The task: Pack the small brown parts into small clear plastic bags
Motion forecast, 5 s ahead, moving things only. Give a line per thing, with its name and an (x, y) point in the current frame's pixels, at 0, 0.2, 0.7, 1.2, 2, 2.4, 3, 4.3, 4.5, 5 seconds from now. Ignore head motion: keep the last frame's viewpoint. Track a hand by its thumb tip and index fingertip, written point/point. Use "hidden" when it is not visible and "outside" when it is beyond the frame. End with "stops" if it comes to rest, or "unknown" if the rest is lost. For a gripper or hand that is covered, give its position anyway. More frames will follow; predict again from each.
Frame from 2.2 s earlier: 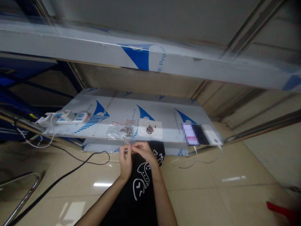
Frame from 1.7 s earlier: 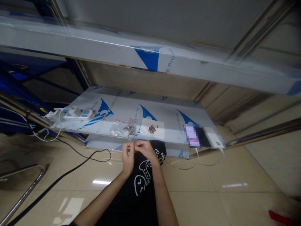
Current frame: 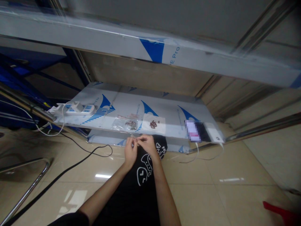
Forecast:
small clear plastic zip bag: (135, 139) (135, 139) (135, 138) (135, 138) (139, 142) (137, 135) (159, 120) (160, 122) (150, 137) (138, 151)
left hand: (136, 140)/(137, 144) (135, 141)/(136, 144) (136, 141)/(137, 145) (135, 143)/(135, 147) (137, 146)/(138, 149) (133, 142)/(134, 146) (159, 167)/(159, 170) (151, 153)/(149, 160) (141, 149)/(137, 142) (139, 153)/(137, 150)
right hand: (137, 140)/(136, 140) (138, 139)/(137, 139) (138, 138)/(137, 136) (141, 137)/(138, 132) (138, 132)/(133, 134) (141, 130)/(138, 129) (164, 117)/(166, 116) (165, 122)/(163, 121) (151, 129)/(150, 131) (146, 143)/(138, 147)

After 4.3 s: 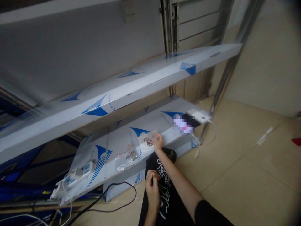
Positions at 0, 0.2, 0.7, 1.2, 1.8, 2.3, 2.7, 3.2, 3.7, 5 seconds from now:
small clear plastic zip bag: (151, 137) (149, 158) (142, 180) (141, 154) (135, 157) (134, 158) (135, 158) (136, 159) (138, 158) (138, 157)
left hand: (154, 174)/(157, 180) (146, 175)/(140, 170) (144, 182)/(142, 179) unknown
right hand: (155, 136)/(153, 135) (145, 150)/(145, 153) (144, 168)/(141, 176) (142, 146)/(141, 148) (135, 152)/(135, 153) (136, 153)/(136, 151) (137, 153)/(138, 153) (137, 156)/(137, 156) (138, 154)/(139, 154) (140, 151)/(140, 152)

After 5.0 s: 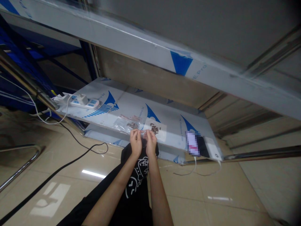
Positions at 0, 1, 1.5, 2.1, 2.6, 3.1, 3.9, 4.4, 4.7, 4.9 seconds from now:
small clear plastic zip bag: (143, 134) (143, 135) (143, 134) (142, 133) (122, 119) (134, 118) hidden hidden hidden hidden
small clear plastic zip bag: hidden hidden hidden hidden hidden hidden (134, 123) (136, 126) (136, 131) (134, 134)
left hand: (139, 131)/(142, 132) (141, 131)/(142, 132) (139, 131)/(142, 132) (140, 130)/(140, 131) (126, 118)/(121, 118) (136, 127)/(136, 120) (132, 119)/(133, 118) (133, 122)/(133, 121) (132, 131)/(129, 128) (134, 136)/(132, 132)
right hand: (148, 131)/(146, 132) (146, 132)/(146, 133) (148, 131)/(146, 134) (146, 130)/(144, 132) (149, 127)/(146, 126) (151, 129)/(149, 126) (148, 131)/(146, 128) (147, 129)/(145, 127) (142, 132)/(141, 132) (139, 135)/(138, 134)

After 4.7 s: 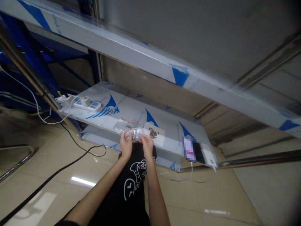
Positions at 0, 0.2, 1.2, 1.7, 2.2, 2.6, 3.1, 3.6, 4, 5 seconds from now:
small clear plastic zip bag: (136, 134) (134, 137) (139, 144) stops
left hand: (132, 134)/(129, 131) (134, 139)/(132, 135) (138, 142)/(137, 146) (137, 141)/(138, 145) (136, 141)/(139, 144) (137, 142)/(138, 145) stops
right hand: (142, 135)/(140, 135) (139, 138)/(138, 137) (140, 145)/(137, 143) (138, 146)/(137, 145) (138, 145)/(139, 143) (140, 143)/(138, 144) (140, 145)/(138, 143) stops

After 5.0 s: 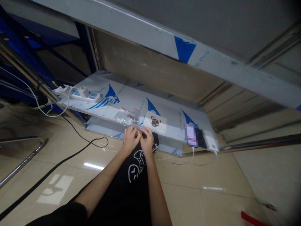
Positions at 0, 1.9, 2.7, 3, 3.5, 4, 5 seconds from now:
small clear plastic zip bag: (140, 133) (141, 133) (160, 120) (159, 122) (158, 120) (158, 120) (135, 128)
left hand: (139, 132)/(139, 134) (146, 133)/(144, 129) (150, 143)/(147, 131) (149, 142)/(147, 131) (149, 141)/(147, 131) (147, 140)/(147, 131) (132, 132)/(134, 133)
right hand: (141, 132)/(140, 130) (145, 131)/(140, 130) (159, 120)/(166, 120) (160, 121)/(167, 121) (159, 119)/(158, 117) (161, 119)/(161, 117) (147, 128)/(145, 124)

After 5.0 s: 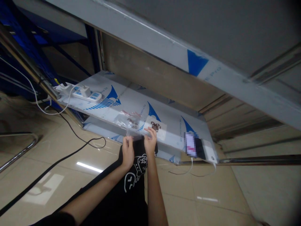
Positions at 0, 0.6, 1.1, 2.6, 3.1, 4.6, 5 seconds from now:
small clear plastic zip bag: (135, 134) (131, 134) (132, 137) (137, 142) (139, 144) stops
left hand: (131, 137)/(133, 139) (133, 138)/(135, 137) (132, 137)/(127, 134) (132, 138)/(133, 139) (135, 139)/(136, 139) stops
right hand: (147, 135)/(145, 129) (135, 138)/(133, 134) (139, 135)/(136, 133) (143, 136)/(141, 139) (144, 136)/(143, 139) (139, 138)/(138, 139) (143, 135)/(139, 137)

